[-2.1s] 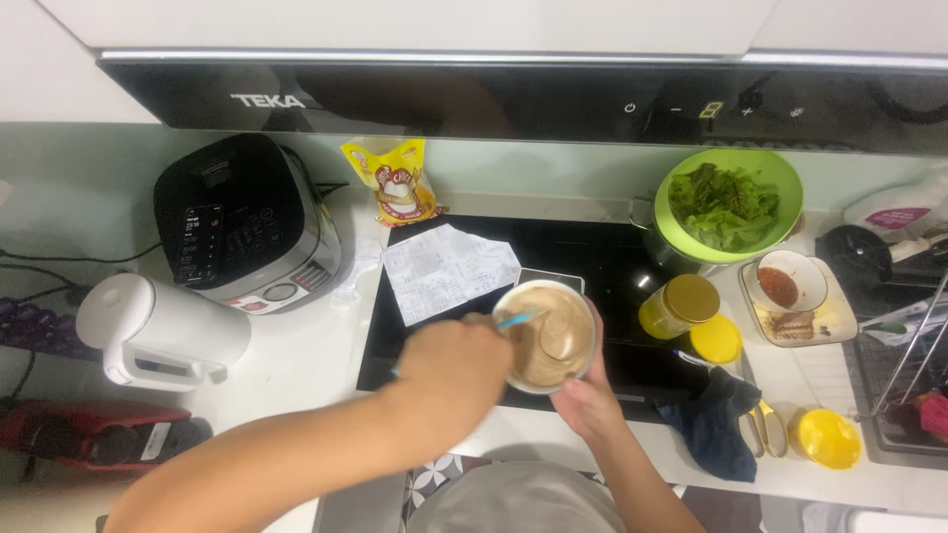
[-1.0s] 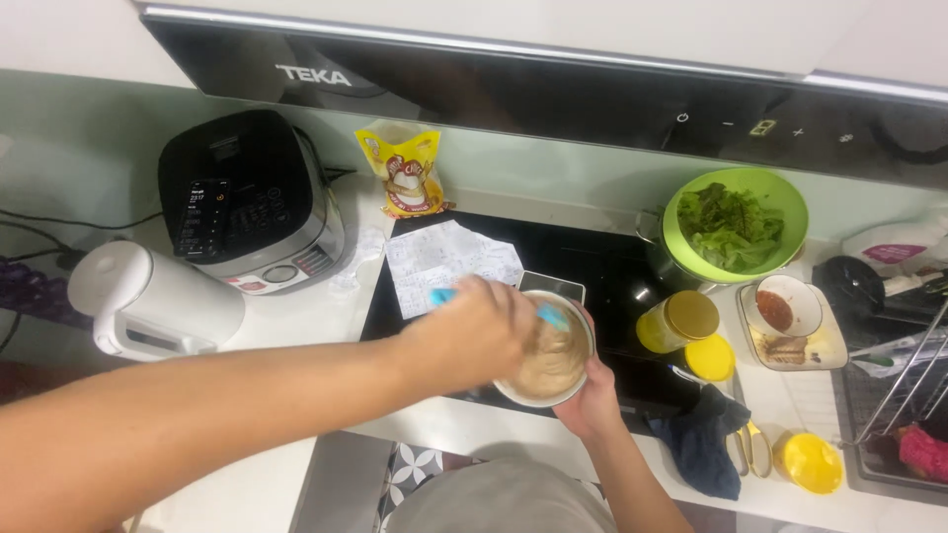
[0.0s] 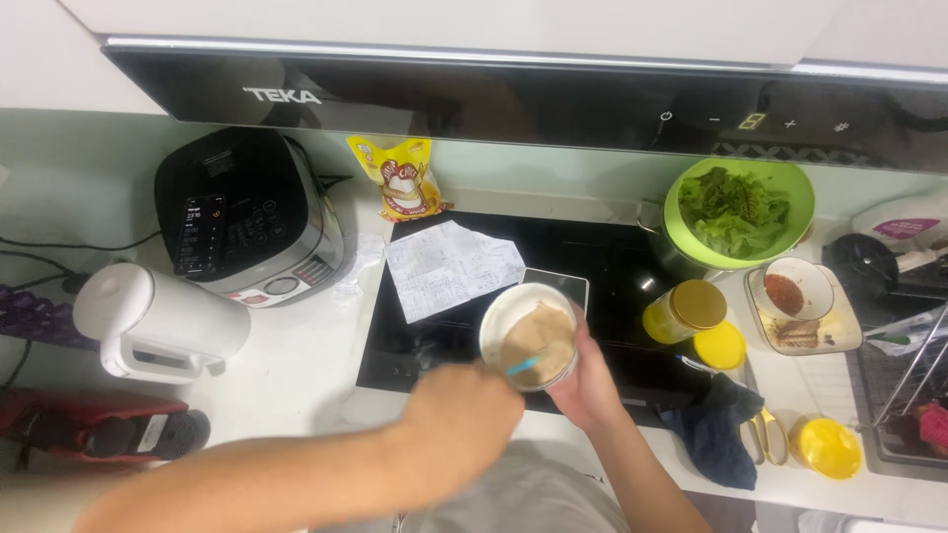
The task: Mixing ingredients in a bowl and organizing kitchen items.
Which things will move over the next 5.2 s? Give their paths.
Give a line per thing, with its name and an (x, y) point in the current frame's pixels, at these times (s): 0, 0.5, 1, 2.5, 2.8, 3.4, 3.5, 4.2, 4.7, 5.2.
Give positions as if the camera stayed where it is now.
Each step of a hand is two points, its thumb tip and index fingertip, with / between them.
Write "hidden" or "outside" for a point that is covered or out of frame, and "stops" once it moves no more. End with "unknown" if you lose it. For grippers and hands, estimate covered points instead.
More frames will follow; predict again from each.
white bowl of batter: (530, 338) (531, 346) (543, 343) (529, 352) (533, 345) (535, 337) (538, 335) (541, 343) (545, 351) (534, 348)
blue spatula: (515, 369) (512, 382) (517, 378) (473, 308) (468, 389) (520, 365) (514, 329) (533, 376) (513, 344) (492, 386)
left hand: (468, 416)/(470, 397) (477, 408)/(476, 399) (485, 400)/(481, 392) (471, 343)/(474, 324) (457, 386)/(459, 398) (468, 400)/(470, 387) (484, 387)/(482, 384) (481, 403)/(477, 390) (494, 363)/(493, 336) (465, 385)/(463, 380)
right hand: (587, 323)/(552, 304) (583, 330)/(547, 310) (593, 328)/(553, 312) (574, 335)/(547, 303) (578, 336)/(555, 303) (589, 327)/(567, 300) (587, 327)/(561, 303) (597, 324)/(560, 307) (600, 329)/(554, 314) (567, 340)/(554, 303)

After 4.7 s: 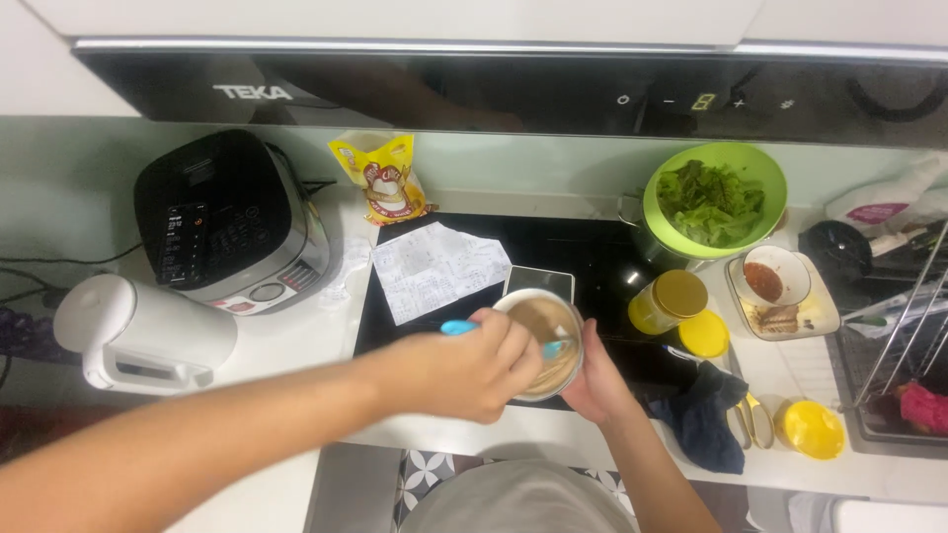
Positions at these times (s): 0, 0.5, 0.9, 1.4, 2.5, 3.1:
white bowl of batter: (539, 343) (527, 341) (538, 333) (545, 334) (551, 304) (546, 302)
blue spatula: (504, 338) (487, 381) (468, 339) (489, 334) (523, 304) (525, 303)
left hand: (485, 357)/(483, 331) (461, 381)/(458, 377) (491, 339)/(496, 340) (487, 363)/(489, 351) (502, 327)/(502, 328) (504, 326)/(505, 325)
right hand: (592, 319)/(547, 307) (559, 331)/(546, 295) (582, 318)/(560, 296) (584, 310)/(561, 290) (591, 296)/(577, 289) (583, 296)/(571, 290)

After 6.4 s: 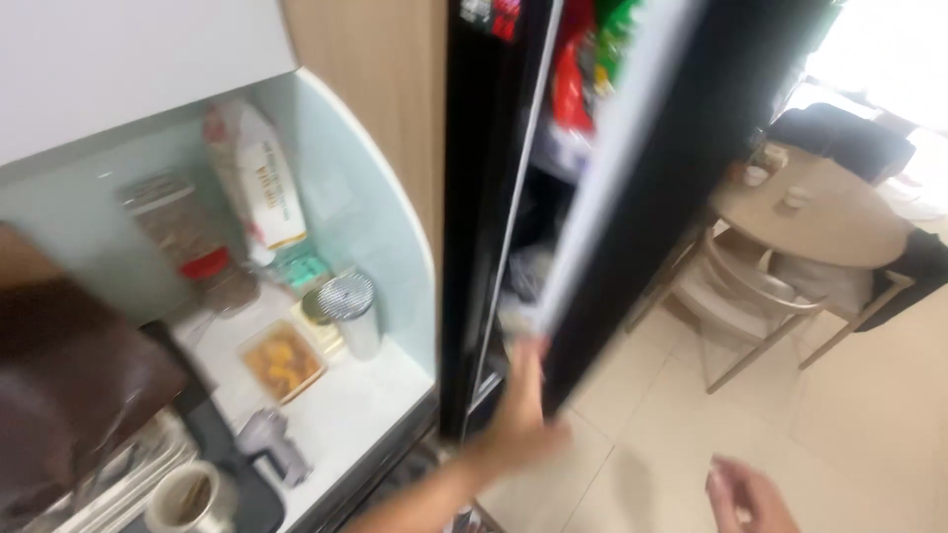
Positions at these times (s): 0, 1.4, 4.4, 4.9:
black refrigerator door: (667, 178) (831, 293) hidden hidden
left hand: (563, 420)/(540, 336) (643, 267)/(641, 251) unknown
right hand: (720, 516)/(739, 484) (830, 407)/outside outside outside

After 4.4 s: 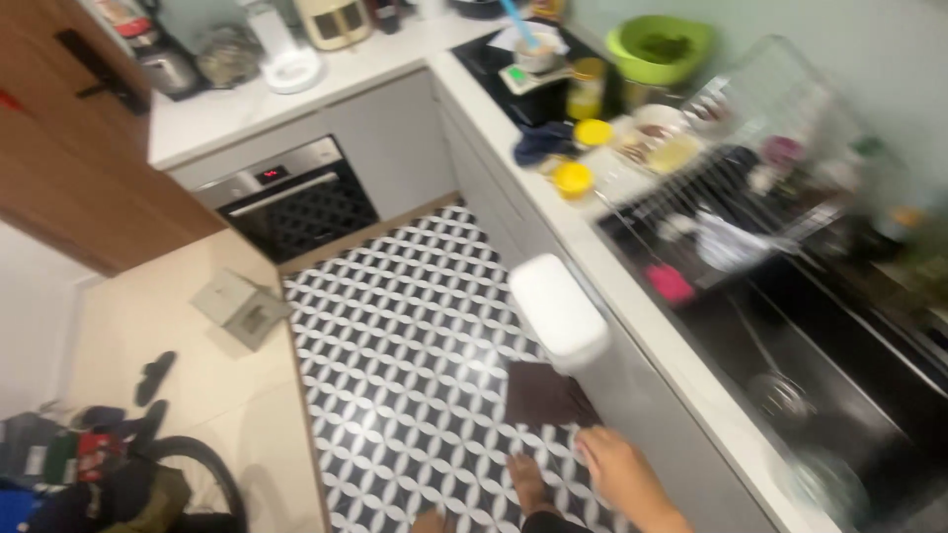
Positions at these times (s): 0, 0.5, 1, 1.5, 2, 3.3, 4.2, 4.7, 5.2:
gray kitchen drawer: (483, 148) (483, 148) (443, 166) (446, 186) (445, 196) stops
orange and white baking paper box: hidden hidden hidden (491, 252) (491, 252) (486, 251) (468, 210) (462, 203) (458, 198)
right hand: (580, 450)/(580, 444) (485, 275)/(491, 271) (485, 260)/(488, 257) (475, 276)/(476, 278) (485, 276)/(489, 272) (481, 275)/(486, 272) (514, 264)/(541, 266) (509, 267)/(533, 263) (531, 265)/(542, 272)

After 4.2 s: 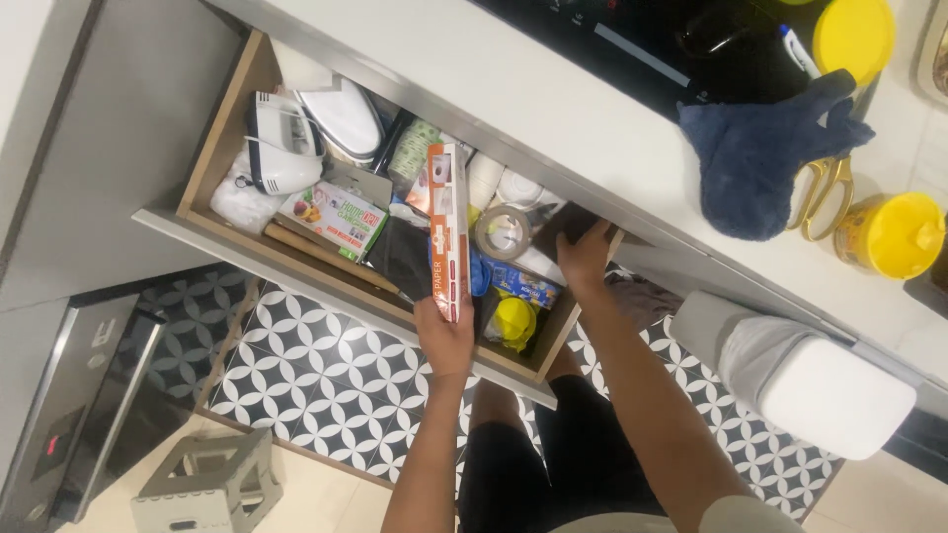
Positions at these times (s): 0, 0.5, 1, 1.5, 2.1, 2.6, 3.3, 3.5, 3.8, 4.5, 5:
orange and white baking paper box: (447, 230) (428, 229) (413, 224) (373, 241) (354, 307) (464, 338) (544, 276) (513, 273) (568, 288) (567, 253) (567, 253)
bright blue cloth: (478, 272) (478, 272) (478, 272) (478, 272) (474, 275) (558, 419) (574, 404) (540, 389) (543, 393) (569, 346) (489, 340)
dark gray cloth: (403, 259) (403, 259) (403, 259) (403, 259) (403, 259) (403, 259) (403, 259) (403, 259) (403, 259) (433, 271) (300, 308)
left hand: (467, 299)/(446, 307) (457, 295)/(438, 302) (444, 295)/(427, 301) (422, 295)/(414, 297) (400, 359)/(402, 352) (453, 411)/(434, 405) (532, 325)/(511, 308) (492, 322)/(473, 303) (543, 328)/(525, 312) (452, 281)/(429, 248) (251, 306)/(253, 294)
right hand: (556, 238)/(603, 215) (545, 242)/(581, 211) (564, 200)/(579, 193) (555, 237)/(572, 199) (512, 299)/(523, 271) (570, 379)/(556, 373) (559, 355)/(569, 320) (529, 352)/(540, 304) (531, 343)/(548, 300) (578, 352)/(588, 322) (507, 333)/(497, 314)

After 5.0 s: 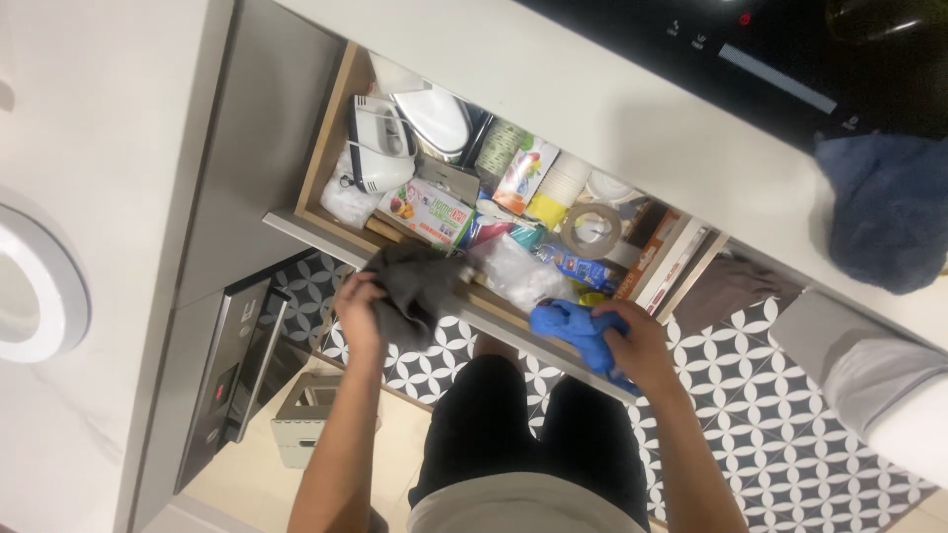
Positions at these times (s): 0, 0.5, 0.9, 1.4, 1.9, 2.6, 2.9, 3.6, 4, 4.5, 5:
bright blue cloth: (581, 335) (646, 321) stops
dark gray cloth: (410, 292) (416, 197) (440, 205) (440, 205) (440, 205) (440, 205) (440, 205) (440, 205) (433, 207) (563, 296) (537, 282)
crumpled white plastic bag: (518, 274) (507, 259) (530, 288) (602, 321) (623, 347) (533, 294) (533, 294) (533, 294) (533, 294) hidden hidden
translucent plastic bag: hidden hidden hidden (529, 249) (582, 306) hidden hidden hidden hidden hidden hidden
small colorful fruit-print box: (524, 175) (524, 175) (524, 175) (524, 175) (524, 175) (544, 179) (523, 164) (518, 158) (516, 177) stops
roll of brown tape: (591, 230) (591, 230) (591, 230) (591, 230) (591, 230) (591, 230) (591, 230) (606, 220) (619, 240) (600, 237) (600, 232)
left hand: (377, 289)/(379, 279) (388, 221)/(375, 200) (494, 300)/(509, 284) (502, 243)/(509, 229) (558, 294)/(573, 281) (536, 219)/(519, 182) (519, 186)/(495, 168) (530, 202)/(538, 158) (453, 205)/(450, 159) (581, 305)/(582, 289) (413, 158)/(331, 133)
right hand: (609, 332)/(600, 313) (522, 293)/(526, 252) (547, 319)/(549, 277) (613, 340)/(612, 314) (647, 339)/(636, 324) (554, 283)/(561, 255) (553, 223)/(562, 161) (584, 217)/(603, 181) (605, 214)/(624, 173) (616, 262)/(623, 223) (558, 314)/(564, 279)

